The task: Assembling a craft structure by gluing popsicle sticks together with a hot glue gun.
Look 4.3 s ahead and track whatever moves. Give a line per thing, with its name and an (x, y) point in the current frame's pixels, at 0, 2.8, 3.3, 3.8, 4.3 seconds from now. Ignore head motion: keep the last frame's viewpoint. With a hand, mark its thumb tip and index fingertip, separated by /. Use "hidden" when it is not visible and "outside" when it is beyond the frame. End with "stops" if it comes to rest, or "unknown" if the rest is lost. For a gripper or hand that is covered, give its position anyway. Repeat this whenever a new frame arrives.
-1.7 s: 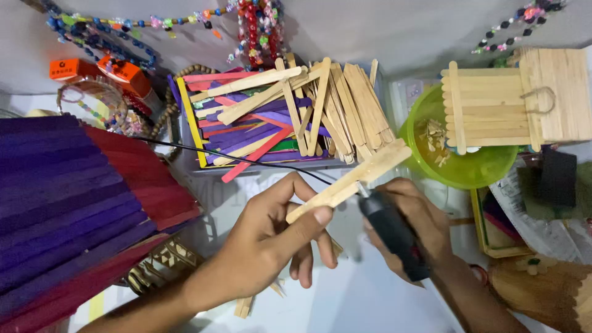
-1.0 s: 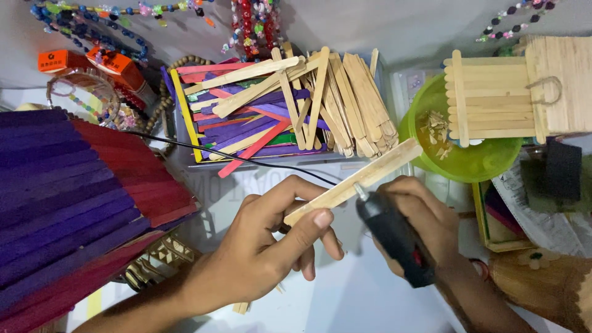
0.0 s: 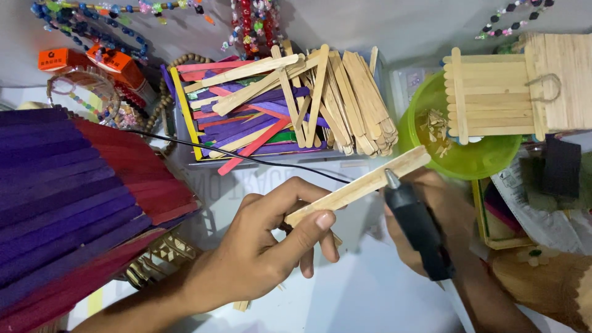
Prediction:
black hot glue gun: (417, 229) (418, 232) (404, 228) (394, 224) (405, 210)
glued strip of plain popsicle sticks: (359, 187) (347, 186) (342, 184) (338, 178) (338, 177)
left hand: (328, 217)/(333, 216) (312, 208)/(315, 217) (312, 205)/(313, 214) (312, 199)/(314, 208) (312, 199)/(314, 209)
right hand: (391, 203)/(397, 213) (405, 182)/(389, 202) (383, 212)/(387, 195) (397, 175)/(390, 212) (407, 169)/(412, 195)

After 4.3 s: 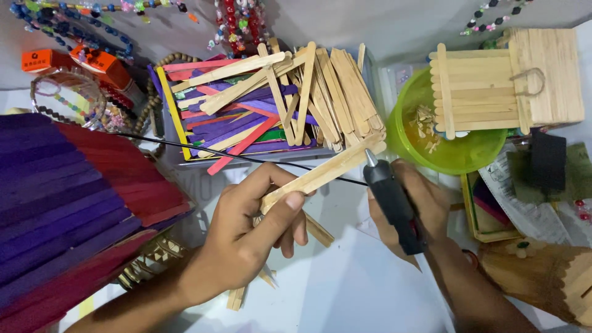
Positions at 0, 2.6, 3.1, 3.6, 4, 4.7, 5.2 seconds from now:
black hot glue gun: (394, 205) (383, 218) (378, 219) (379, 220) (382, 216) (406, 201) (379, 218)
right hand: (395, 165)/(400, 190) (382, 190)/(386, 196) (385, 195)/(384, 223) (380, 200)/(380, 211) (368, 200)/(379, 207) (376, 190)/(377, 179) (385, 190)/(380, 204)

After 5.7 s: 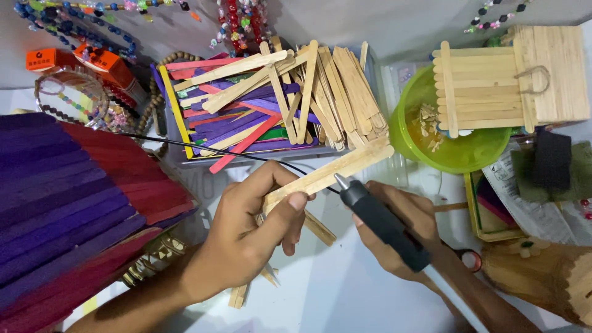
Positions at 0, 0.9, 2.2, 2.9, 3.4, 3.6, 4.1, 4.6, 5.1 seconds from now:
black hot glue gun: (384, 225) (379, 224) (475, 188) (502, 173) (485, 165) (492, 169) (495, 176) (505, 185) (500, 189)
glued strip of plain popsicle sticks: (329, 174) (330, 174) (345, 199) (322, 250) (331, 211) (328, 205) (319, 204) (318, 211) (318, 211)
glued strip of plain popsicle sticks: (318, 228) (318, 228) (318, 228) (318, 228) (318, 228) (318, 228) (318, 228) (308, 245) (296, 239)
left hand: (302, 195)/(298, 208) (308, 198)/(307, 210) (315, 215)/(316, 211) (310, 227)/(313, 220) (310, 191)/(294, 195) (300, 195)/(293, 183) (273, 204)/(298, 177) (293, 217)/(295, 211) (289, 225)/(290, 214)
right hand: (360, 211)/(361, 201) (354, 215)/(346, 203) (416, 197)/(406, 187) (427, 193)/(444, 152) (415, 185)/(432, 150) (419, 187)/(436, 154) (420, 191)/(439, 162) (428, 187)/(447, 162) (423, 190)/(439, 166)

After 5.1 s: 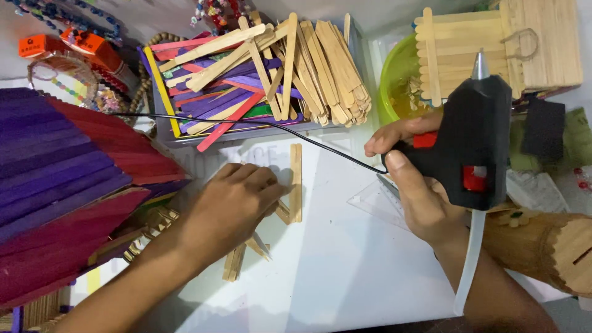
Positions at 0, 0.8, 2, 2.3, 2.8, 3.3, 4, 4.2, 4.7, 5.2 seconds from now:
black hot glue gun: (467, 146) (465, 150) (318, 187) (297, 178) (310, 169) (316, 173) (295, 177) (291, 173) (290, 169) (286, 161)
glued strip of plain popsicle sticks: (296, 182) (296, 182) (288, 200) (258, 190) stops
glued strip of plain popsicle sticks: (280, 211) (286, 219) (271, 191) (249, 183) stops
left hand: (277, 201)/(278, 190) (263, 209)/(277, 207) (264, 193)/(275, 176) (263, 234)/(259, 238) (284, 230)/(274, 230) (272, 233)/(265, 239) (311, 327)/(312, 324) (311, 321)/(306, 321) (310, 319)/(307, 317) (294, 255)/(291, 255)
right hand: (395, 154)/(408, 127) (394, 156)/(403, 133) (343, 200)/(328, 176) (315, 198)/(302, 164) (302, 193)/(297, 164) (297, 194)/(309, 166) (331, 157)/(308, 156) (331, 157)/(309, 153) (327, 167)/(310, 153) (316, 231)/(302, 220)

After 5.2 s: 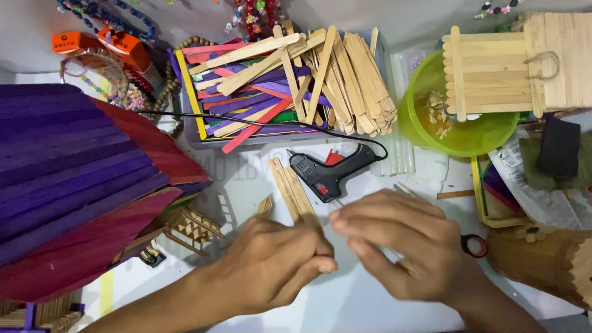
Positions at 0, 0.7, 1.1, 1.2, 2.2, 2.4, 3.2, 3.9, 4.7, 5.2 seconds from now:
plain wooden popsicle stick: hidden hidden hidden hidden hidden hidden hidden (376, 155) (359, 52) (330, 162)
left hand: (329, 260)/(322, 259) (337, 232)/(325, 231) (344, 254)/(338, 247) (339, 248)/(340, 248) (341, 244)/(321, 238) (342, 242)/(318, 249) (318, 239)/(359, 240) (354, 171)/(357, 166) (325, 135)/(326, 139) (321, 171)/(332, 155)
right hand: (351, 237)/(337, 225) (345, 235)/(342, 232) (369, 202)/(366, 204) (386, 183)/(390, 190) (357, 245)/(350, 241) (353, 236)/(358, 243) (351, 97)/(365, 85) (403, 151)/(397, 131) (368, 21)/outside (403, 173)/(418, 167)

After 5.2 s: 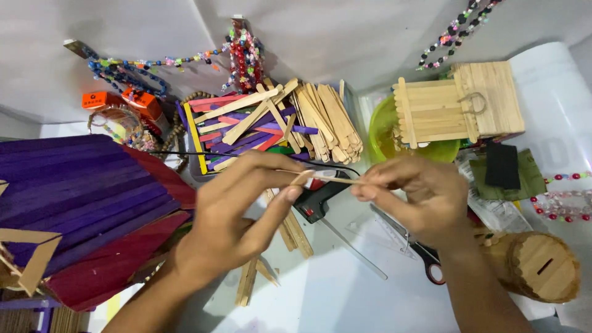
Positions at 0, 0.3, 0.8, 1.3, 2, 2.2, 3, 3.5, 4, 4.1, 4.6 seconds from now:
plain wooden popsicle stick: (300, 180) (317, 215) (317, 214) (315, 212) (304, 205) (303, 205) (312, 207) (314, 215) stops
plain wooden popsicle stick: (328, 179) (293, 198) (285, 205) (301, 213) (292, 204) (292, 203) (337, 229) (326, 216) (321, 217) stops
left hand: (293, 187)/(301, 175) (312, 217)/(321, 213) (305, 213)/(316, 205) (310, 215)/(314, 209) (306, 205)/(312, 204) (307, 203)/(312, 204) (315, 207)/(317, 214) (320, 212)/(321, 213) stops
right hand: (362, 189)/(371, 183) (335, 213)/(341, 216) (324, 214)/(328, 204) (330, 210)/(332, 210) (378, 186)/(377, 187) (347, 222)/(333, 203) (355, 209)/(347, 190) (334, 213)/(332, 192) (334, 208)/(330, 188) (333, 208)/(330, 190) (332, 209)/(333, 206)

